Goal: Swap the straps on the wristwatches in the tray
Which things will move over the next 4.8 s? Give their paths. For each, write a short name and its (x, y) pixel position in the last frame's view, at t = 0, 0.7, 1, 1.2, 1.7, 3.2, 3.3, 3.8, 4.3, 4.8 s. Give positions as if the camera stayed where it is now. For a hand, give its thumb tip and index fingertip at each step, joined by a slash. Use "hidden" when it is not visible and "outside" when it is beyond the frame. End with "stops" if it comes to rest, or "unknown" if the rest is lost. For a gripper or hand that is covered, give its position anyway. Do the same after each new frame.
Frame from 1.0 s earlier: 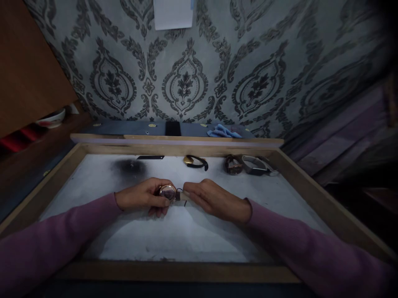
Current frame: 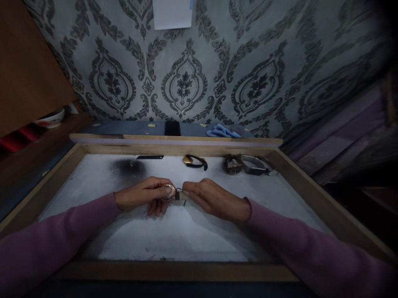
long beige strap with dark end: (181, 195) (183, 193) (189, 185) (193, 181) (195, 201) (206, 201) stops
left hand: (177, 186)/(171, 200) (176, 185)/(170, 196) (175, 182)/(172, 193) (174, 182)/(172, 194) (174, 185)/(168, 196) (177, 190)/(169, 198) (176, 189)/(170, 197) (174, 190)/(171, 188) (172, 195)/(170, 185) (176, 185)/(168, 185)
right hand: (185, 193)/(193, 201) (185, 190)/(197, 198) (189, 182)/(200, 190) (193, 178)/(202, 185) (195, 196)/(201, 205) (208, 183)/(210, 186) (208, 183)/(210, 185) (209, 188)/(210, 188) (209, 187)/(209, 188) (208, 181)/(210, 184)

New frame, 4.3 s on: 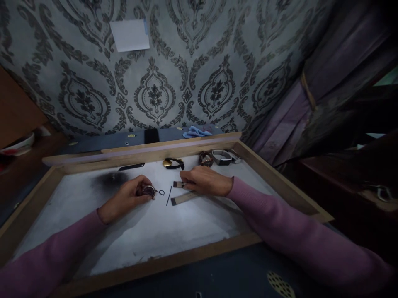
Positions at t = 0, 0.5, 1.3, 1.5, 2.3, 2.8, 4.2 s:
round rose-gold watch case: (147, 191) (146, 190) (155, 186) stops
left hand: (154, 197)/(152, 189) (154, 188)/(149, 189) (160, 194)/(157, 183) (159, 194)/(156, 182) (161, 189)/(158, 182) (156, 188)/(157, 179) (143, 174)/(146, 173)
right hand: (186, 184)/(187, 185) (184, 178)/(187, 180) (185, 176)/(185, 178) (185, 175)/(185, 177) (183, 175)/(186, 179) (183, 177)/(186, 180) (186, 173)/(187, 179)

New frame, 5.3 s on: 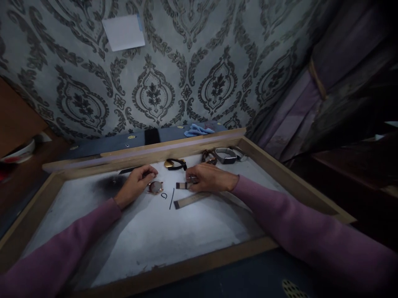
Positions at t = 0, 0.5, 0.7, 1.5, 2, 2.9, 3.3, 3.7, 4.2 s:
short beige strap with buckle: (185, 185) (184, 180) (182, 179) (180, 179) (181, 183) (174, 185) stops
right hand: (191, 188)/(189, 184) (191, 183)/(187, 179) (190, 181)/(185, 177) (183, 176)/(181, 172) (184, 163)/(186, 170) (164, 177)/(173, 180) (162, 180)/(169, 183) (163, 181)/(170, 185) (163, 185)/(169, 187)

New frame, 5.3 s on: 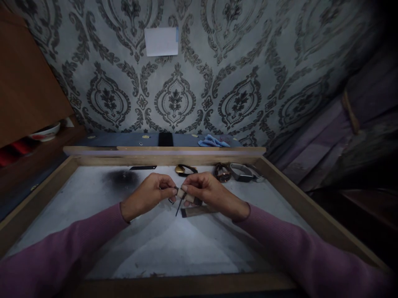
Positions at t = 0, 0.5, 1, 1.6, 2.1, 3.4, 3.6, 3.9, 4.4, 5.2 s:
short beige strap with buckle: (186, 195) (184, 194) (183, 191) stops
left hand: (179, 192)/(176, 194) (178, 192)/(176, 193) (179, 188)/(176, 192) (173, 188)/(172, 190) (183, 189)/(176, 194) (184, 189)/(178, 194) stops

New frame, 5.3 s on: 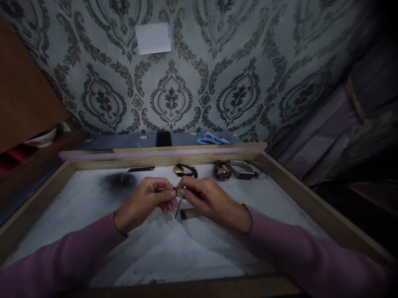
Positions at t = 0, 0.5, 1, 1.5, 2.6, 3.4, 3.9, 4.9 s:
left hand: (183, 192)/(176, 199) (183, 194)/(176, 200) (182, 193)/(174, 194) (164, 189)/(161, 188) (173, 186)/(165, 186) (173, 190)/(166, 196) (172, 193)/(168, 196) (172, 194)/(167, 197)
right hand: (181, 192)/(184, 200) (181, 192)/(184, 202) (180, 189)/(183, 198) (181, 180)/(185, 186) (180, 180)/(185, 184) (179, 182)/(183, 187) (179, 183)/(182, 188) (178, 184)/(181, 191)

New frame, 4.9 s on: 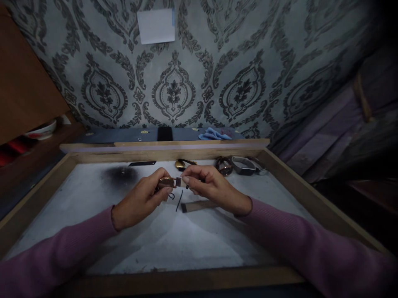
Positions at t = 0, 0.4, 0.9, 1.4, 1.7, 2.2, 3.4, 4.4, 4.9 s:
round rose-gold watch case: (167, 182) (166, 182) (165, 182) (165, 182) (155, 170) (158, 177) (164, 181) stops
short beige strap with buckle: (183, 182) (183, 182) (182, 184) (181, 189) (179, 191) (180, 187) (183, 181) stops
left hand: (174, 187)/(169, 190) (173, 188)/(169, 190) (176, 187)/(169, 191) (176, 184)/(169, 191) (166, 170)/(159, 177) (171, 179)/(161, 185) (174, 187)/(168, 190) stops
right hand: (181, 178)/(183, 184) (181, 178)/(182, 185) (181, 180)/(182, 188) (180, 187)/(181, 196) (177, 189)/(178, 197) (178, 182)/(176, 182) (183, 178)/(176, 180) stops

